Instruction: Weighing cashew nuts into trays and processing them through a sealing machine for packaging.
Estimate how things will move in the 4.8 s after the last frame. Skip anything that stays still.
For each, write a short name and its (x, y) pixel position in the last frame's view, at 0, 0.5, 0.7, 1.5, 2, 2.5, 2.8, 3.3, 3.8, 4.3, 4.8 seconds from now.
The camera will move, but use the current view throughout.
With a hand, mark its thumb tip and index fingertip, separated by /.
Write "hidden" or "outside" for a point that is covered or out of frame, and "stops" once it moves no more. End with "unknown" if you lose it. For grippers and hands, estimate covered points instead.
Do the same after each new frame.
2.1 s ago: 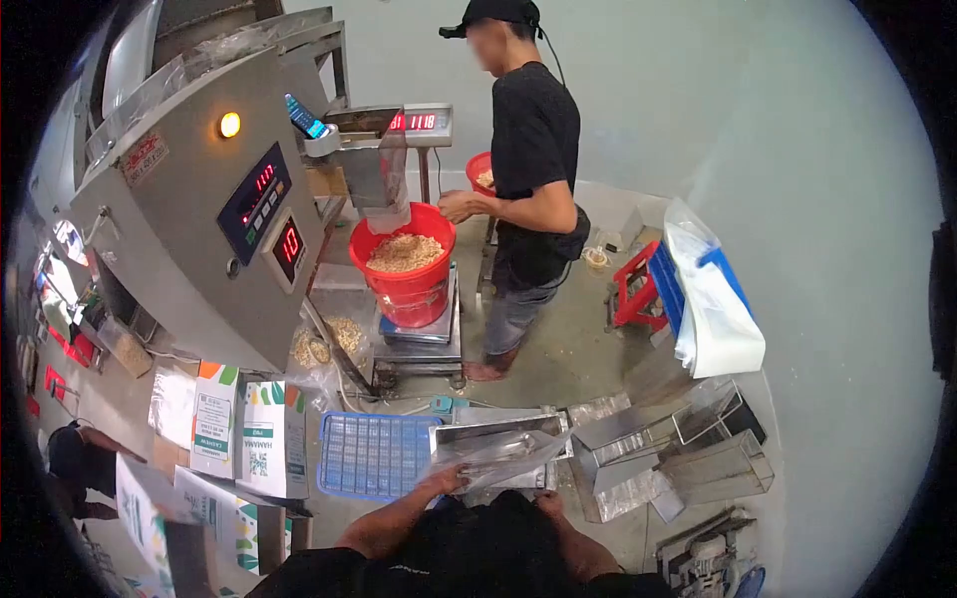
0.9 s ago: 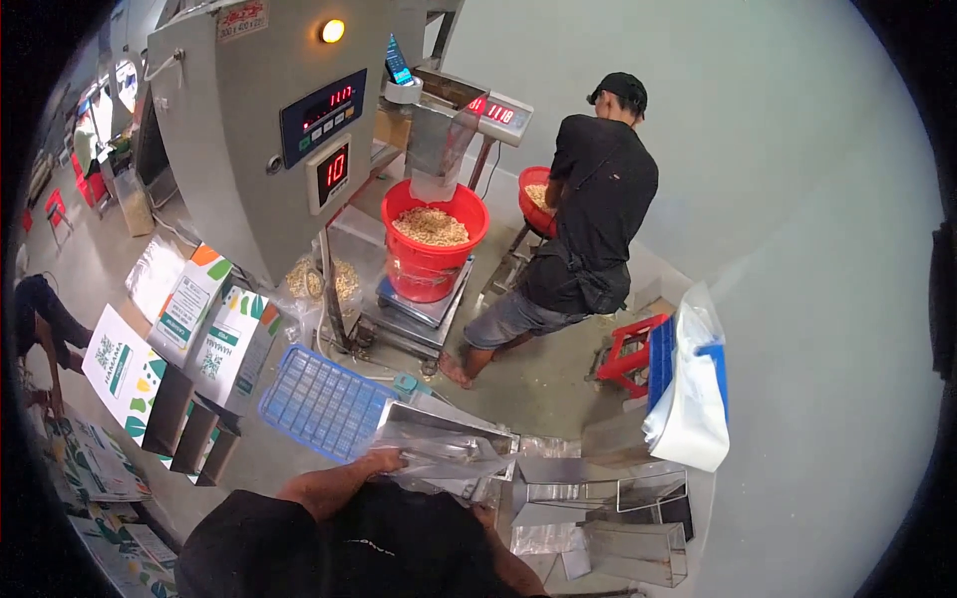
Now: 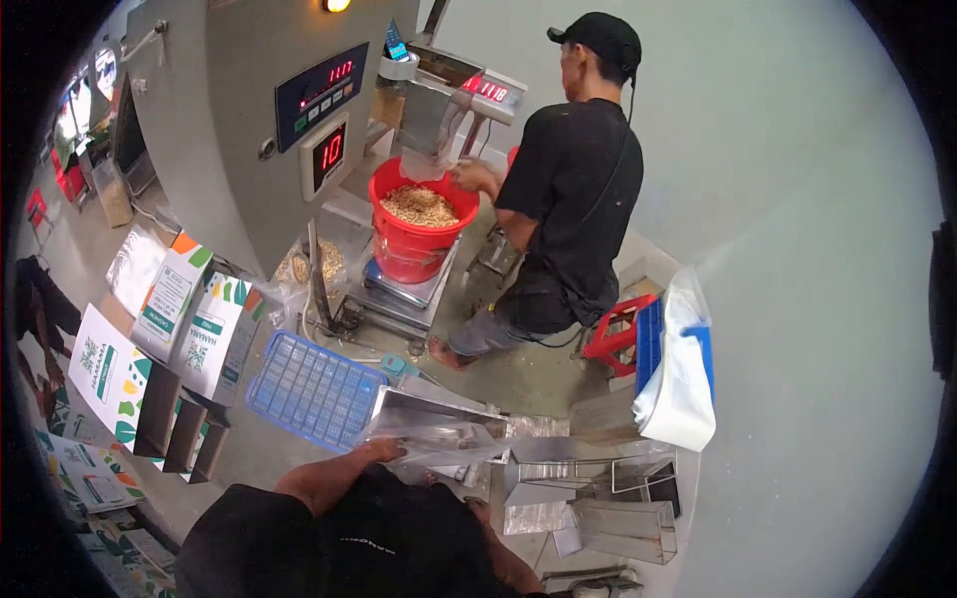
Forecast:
clear plastic bag: (437, 438) (439, 440) (435, 439) (431, 437) (432, 441) (440, 427) (443, 428) (456, 427) (452, 432) (459, 419) (464, 403)
left hand: (408, 453)/(405, 440) (406, 456)/(407, 440) (404, 453)/(403, 440) (403, 454)/(403, 439) (405, 459)/(406, 443) (417, 447)/(433, 395) (393, 437)/(405, 404) (397, 422)/(407, 404) (384, 430)/(388, 390) (386, 409)/(399, 367) (401, 374)/(417, 340)
right hand: (466, 496)/(462, 496) (467, 498)/(463, 500) (462, 501)/(460, 500) (457, 514)/(456, 514) (451, 521)/(450, 522) (462, 434)/(470, 426) (474, 442)/(486, 429) (517, 450)/(523, 438) (517, 454)/(520, 439) (529, 433)/(530, 410) (538, 411)/(533, 387)

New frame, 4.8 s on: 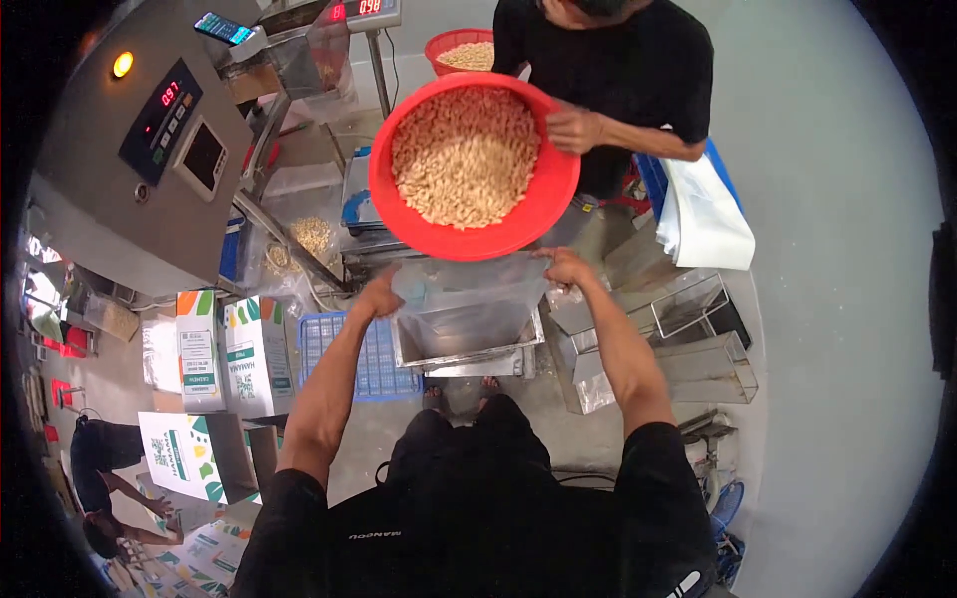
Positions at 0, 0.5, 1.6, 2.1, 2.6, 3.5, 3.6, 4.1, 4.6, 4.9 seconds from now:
rectangular steel tray: (470, 332) (470, 332) hidden (479, 365) (611, 536) outside outside outside outside outside
clear plastic bag: (470, 299) (444, 311) hidden (486, 367) (618, 543) (630, 590) (632, 594) (612, 588) (601, 594) (601, 596)
left hand: (398, 299)/(399, 260) (381, 308)/(376, 306) (383, 350)/(379, 340) (408, 348)/(405, 353) (611, 483)/(610, 488) (644, 532)/(628, 528) (641, 541)/(629, 524) (623, 526)/(600, 526) (608, 546)/(592, 546) (614, 554)/(594, 556)
right hand: (546, 276)/(533, 254) (522, 220)/(514, 261) (535, 352)/(536, 336) (531, 380)/(538, 372) (616, 569)/(625, 565) outside outside outside outside outside

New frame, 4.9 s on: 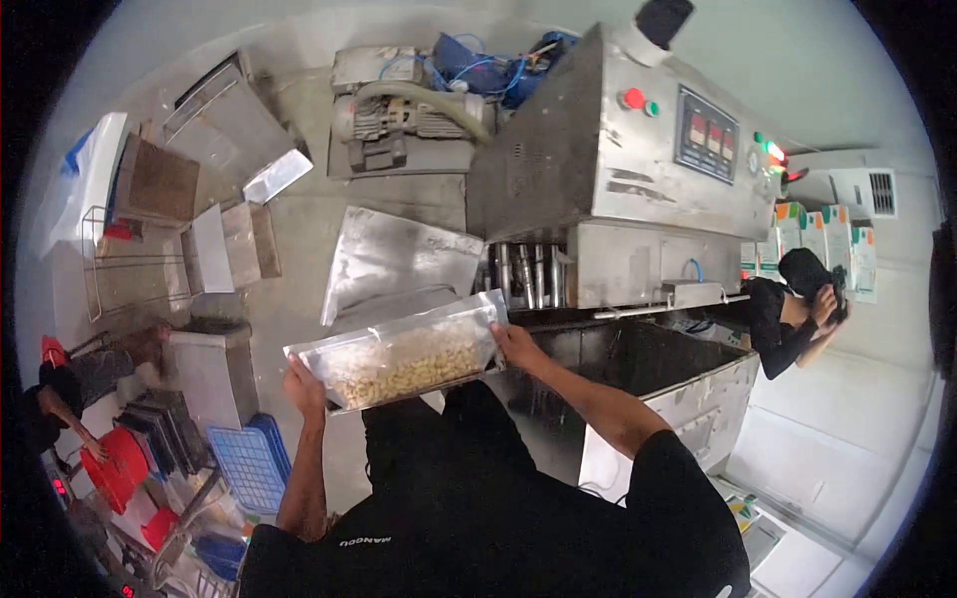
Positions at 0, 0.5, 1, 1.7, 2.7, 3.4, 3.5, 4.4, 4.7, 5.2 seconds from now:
rectangular steel tray: (407, 362) (569, 321) (625, 318) (635, 322) hidden hidden hidden hidden hidden hidden
clear plastic bag: (401, 353) (558, 314) (623, 315) (633, 308) hidden hidden hidden hidden hidden hidden
steel sealing machine lid with window: (665, 411) (665, 411) (665, 411) (665, 411) (634, 348) (643, 269) (640, 275) (689, 254) (689, 254) hidden
rectangular steel tray: hidden hidden hidden hidden (524, 496) (524, 496) (524, 496) (481, 494) (285, 481) (201, 420)
left hand: (293, 359)/(307, 374) (491, 291)/(491, 303) (552, 288)/(545, 287) (574, 305)/(564, 309) (606, 371)/(585, 340) (622, 394)/(650, 367) (629, 400)/(654, 372) (403, 481)/(395, 464) (277, 481)/(291, 476) (228, 425)/(228, 419)
right hand: (489, 328)/(493, 343) (634, 297)/(637, 300) (683, 284)/(672, 290) (688, 286)/(686, 288) (657, 452)/(668, 457) (466, 493)/(470, 490) (464, 506)/(460, 501) (482, 494)/(493, 490) (332, 499)/(339, 493) (183, 396)/(176, 379)

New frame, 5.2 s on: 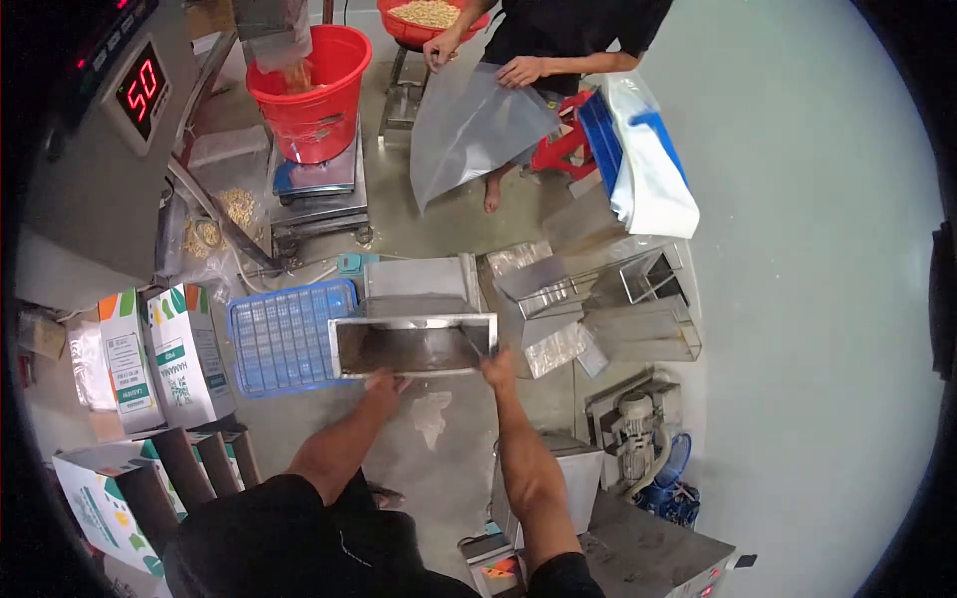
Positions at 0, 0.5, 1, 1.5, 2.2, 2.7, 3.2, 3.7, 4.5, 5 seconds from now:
rectangular steel tray: (413, 347) (422, 300) (401, 282) stops
clear plastic bag: (471, 132) (471, 132) (471, 132) (471, 132) (471, 132) (471, 132) (471, 132) (471, 132) (471, 132) (571, 258)
left hand: (387, 365)/(394, 364) (392, 316)/(376, 311) (348, 357)/(350, 372) (363, 440)/(358, 437) (364, 454)/(373, 456) (379, 514)/(387, 513) (372, 498)/(371, 498) (387, 478)/(387, 472) (528, 317)/(525, 319) (549, 249)/(566, 264)
right hand: (479, 356)/(493, 343) (413, 447)/(422, 437) (469, 424)/(470, 425) (462, 373)/(459, 379) (489, 387)/(488, 381) (445, 381)/(444, 377) (455, 394)/(455, 388) (499, 419)/(497, 416) (577, 344)/(573, 343) (658, 237)/(635, 230)

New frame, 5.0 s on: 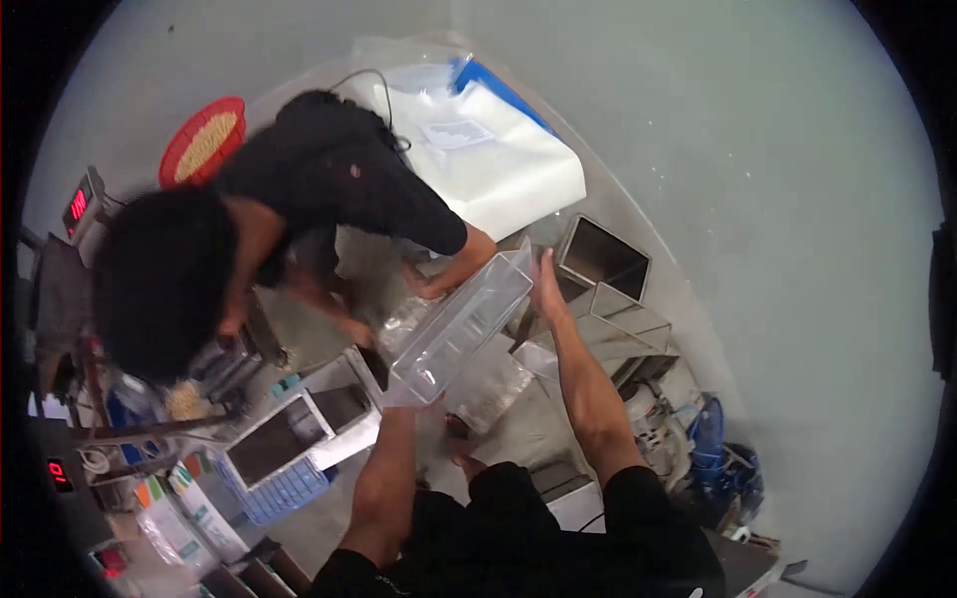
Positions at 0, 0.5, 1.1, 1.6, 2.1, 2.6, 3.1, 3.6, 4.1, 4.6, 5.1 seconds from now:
clear plastic bag: (461, 326) (463, 343) (462, 336) (469, 333) (411, 274) (236, 277) (188, 413) (271, 409) (282, 445) (269, 441) (273, 444)
left hand: (399, 351)/(437, 352) (389, 386)/(421, 369) (474, 401)/(445, 369) (427, 340)/(420, 325) (547, 502)/(543, 472) (171, 441)/(167, 425) unknown
right hand: (547, 255)/(519, 255) (493, 314)/(491, 281) (493, 321)/(502, 290) (498, 346)/(480, 333) (428, 228)/(418, 195) unknown

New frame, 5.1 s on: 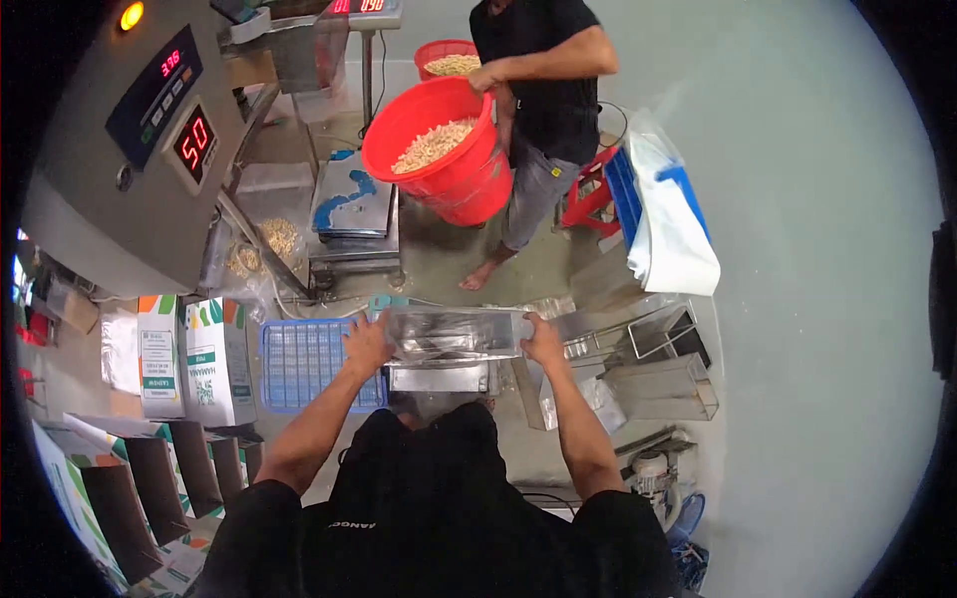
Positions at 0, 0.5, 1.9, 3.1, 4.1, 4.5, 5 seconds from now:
rectangular steel tray: (455, 338) (455, 338) hidden (544, 473) outside stops
clear plastic bag: (455, 332) (456, 306) hidden (550, 477) outside outside (591, 595)
left hand: (391, 347)/(387, 306) (383, 318)/(385, 277) (361, 317)/(347, 302) (516, 419)/(509, 422) (625, 544)/(614, 554) (609, 550)/(589, 547) (610, 532)/(589, 530)
right hand: (524, 343)/(529, 318) (522, 308)/(522, 275) (528, 341)/(522, 344) (563, 505)/(569, 503) outside outside outside

